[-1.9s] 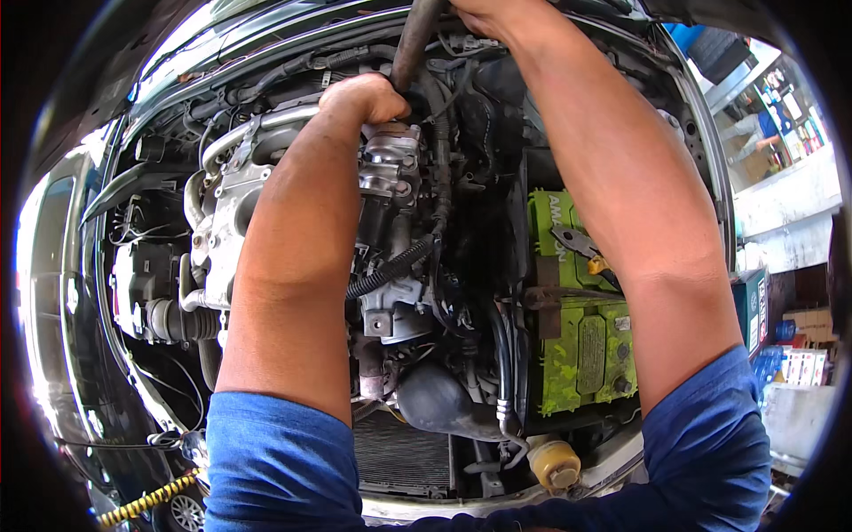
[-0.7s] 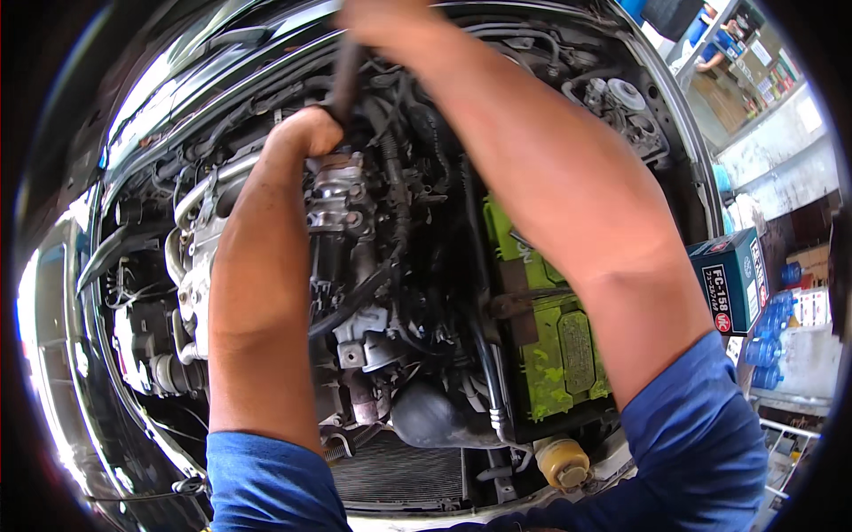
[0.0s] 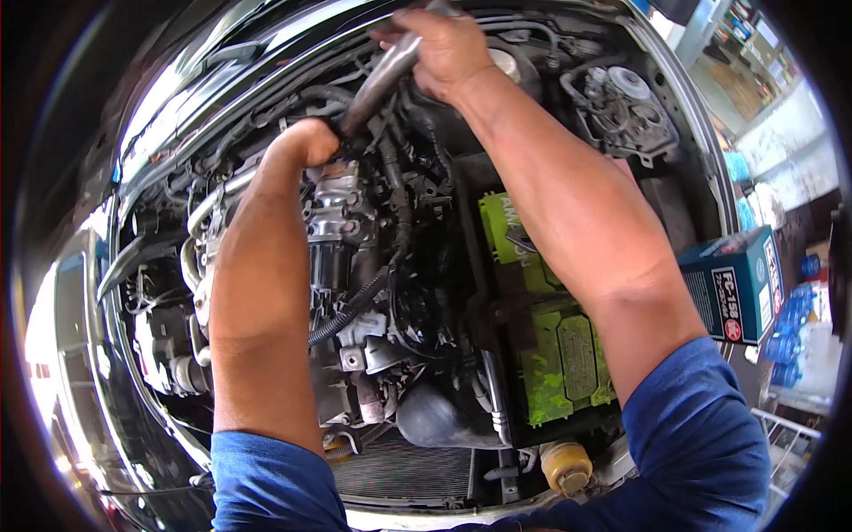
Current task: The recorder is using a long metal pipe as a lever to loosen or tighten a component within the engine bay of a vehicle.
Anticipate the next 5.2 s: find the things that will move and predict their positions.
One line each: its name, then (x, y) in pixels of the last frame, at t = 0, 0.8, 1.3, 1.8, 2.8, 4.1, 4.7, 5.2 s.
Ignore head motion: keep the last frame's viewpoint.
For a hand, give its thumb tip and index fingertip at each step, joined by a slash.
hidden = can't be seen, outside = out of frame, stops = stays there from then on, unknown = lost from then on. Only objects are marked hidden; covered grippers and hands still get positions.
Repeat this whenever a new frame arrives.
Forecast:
long metal pipe: (385, 74) (406, 82) (375, 80) (347, 78) (361, 79) (390, 72) (422, 69) (394, 58)
ratchet wrench with socket: (341, 137) (346, 130) hidden hidden (327, 149) hidden hidden hidden
left hand: (316, 157)/(319, 157) (324, 152)/(330, 154) (330, 148)/(336, 148) (333, 145)/(334, 143) (323, 165)/(319, 177) (354, 137)/(347, 127) (349, 139)/(352, 132) (365, 126)/(346, 126)
right hand: (397, 10)/(397, 3) (425, 49)/(424, 36) outside/(395, 7) (327, 2)/(339, 12) (361, 9)/(362, 18) (406, 16)/(406, 23) (486, 10)/outside outside

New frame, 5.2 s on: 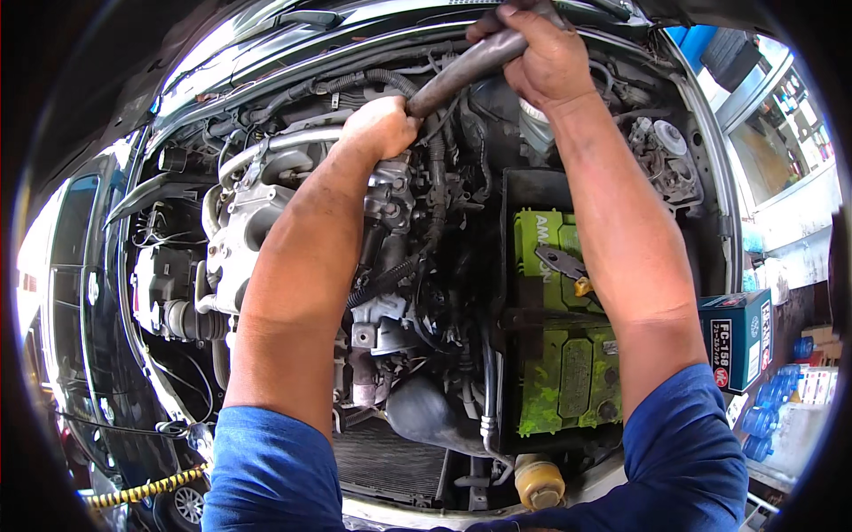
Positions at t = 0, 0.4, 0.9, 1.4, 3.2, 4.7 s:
long metal pipe: (473, 64) (469, 65) (461, 58) (455, 54) (459, 54) (482, 68)
right hand: (504, 15)/(498, 7) outside outside (481, 1)/outside outside (524, 5)/(522, 7)

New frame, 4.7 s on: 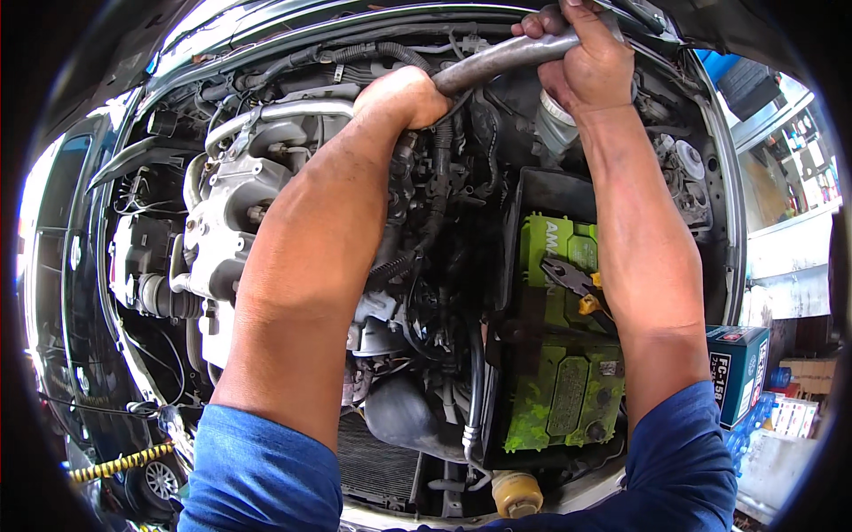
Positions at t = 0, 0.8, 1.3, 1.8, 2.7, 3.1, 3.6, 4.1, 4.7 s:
long metal pipe: (513, 55) (502, 46) (497, 40) (503, 43) (484, 47) (499, 56) (529, 79) (548, 88) (515, 59)
left hand: (436, 104)/(423, 95) (438, 105)/(426, 92) (447, 100)/(419, 94) (446, 104)/(420, 96) (445, 105)/(419, 95) (422, 111)/(400, 98) (408, 116)/(392, 96) (392, 106)/(381, 102) (421, 106)/(392, 99)
right hand: outside outside outside outside outside (555, 3)/(540, 4) (578, 49)/(572, 45) (570, 69)/(581, 73) (563, 3)/(553, 5)

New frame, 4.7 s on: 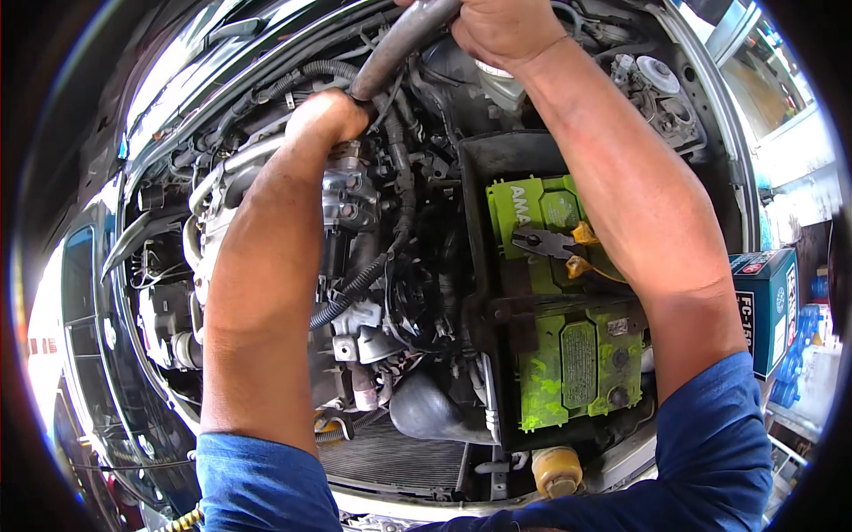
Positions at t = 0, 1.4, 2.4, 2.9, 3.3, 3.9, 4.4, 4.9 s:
long metal pipe: (402, 40) (469, 68) (452, 46) (453, 58) (453, 68) (450, 52) (439, 41) (448, 45)
left hand: (368, 108)/(342, 110) (359, 119)/(347, 108) (330, 122)/(319, 125) (321, 105)/(315, 108) (340, 124)/(326, 125) (362, 113)/(355, 109) (363, 111)/(358, 103) (410, 108)/(380, 99)
right hand: outside (520, 77)/(535, 69) (442, 66)/(470, 51) (436, 59)/(454, 43) (472, 61)/(482, 44) (480, 32)/(480, 16) (448, 14)/(455, 3) (448, 16)/outside

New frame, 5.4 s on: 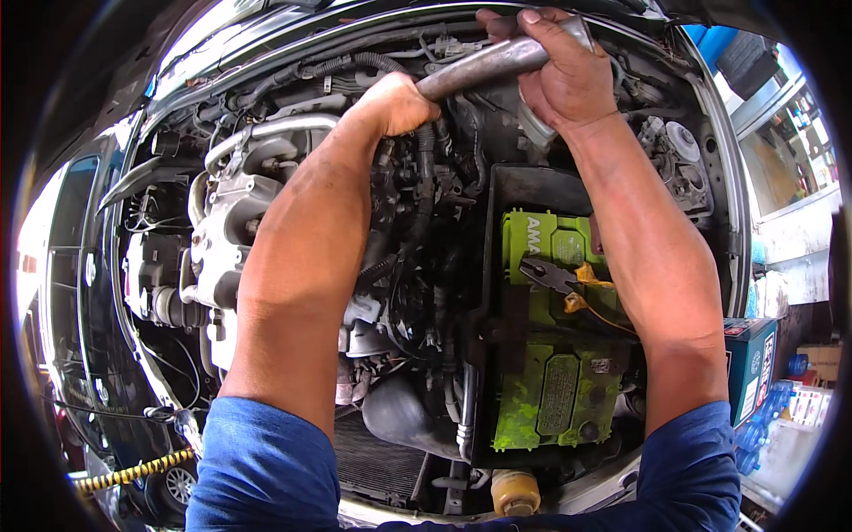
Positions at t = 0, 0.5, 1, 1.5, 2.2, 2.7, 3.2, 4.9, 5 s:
long metal pipe: (495, 61) (481, 54) (450, 46) (473, 55) (447, 321) (386, 530) outside outside outside
ratchet wrench with socket: hidden hidden hidden (367, 119) hidden hidden outside outside outside
left hand: (436, 115)/(418, 109) (432, 112)/(415, 105) (446, 112)/(430, 97) (411, 77)/(397, 50) (234, 292)/(227, 239) (315, 529)/(300, 504) outside outside outside
right hand: (530, 18)/(523, 6) outside outside (500, 50)/(496, 24) (702, 375)/(688, 211) outside/(433, 521) outside outside outside

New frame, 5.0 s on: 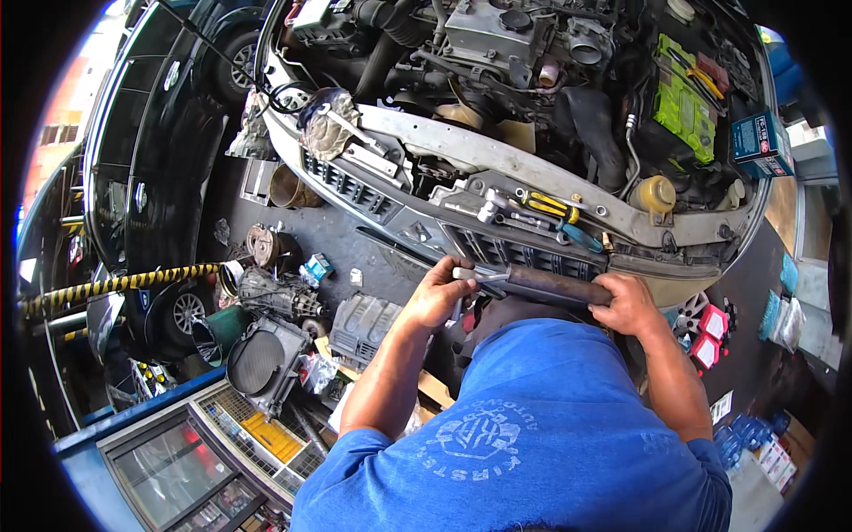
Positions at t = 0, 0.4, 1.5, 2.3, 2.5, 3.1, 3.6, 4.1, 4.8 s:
long metal pipe: (556, 287) (556, 290) (576, 233) (574, 272) (582, 272) (619, 293) (642, 269) (731, 226) (736, 228)
ratchet wrench with socket: (477, 277) (478, 276) (487, 261) (483, 229) (523, 209) (559, 191) (586, 188) (521, 101) outside
left hand: (472, 279)/(471, 265) (474, 280)/(472, 267) (472, 255)/(478, 254) (490, 225)/(490, 222) (526, 210)/(529, 197) (562, 204)/(567, 185) (586, 191)/(593, 182) (533, 74)/(536, 85) outside
right hand: (595, 308)/(597, 287) (591, 311)/(596, 292) (614, 252)/(608, 226) (600, 310)/(608, 290) (593, 319)/(601, 305) (614, 339)/(619, 330) (648, 320)/(658, 311) (720, 260)/(733, 250) (713, 208)/(726, 199)

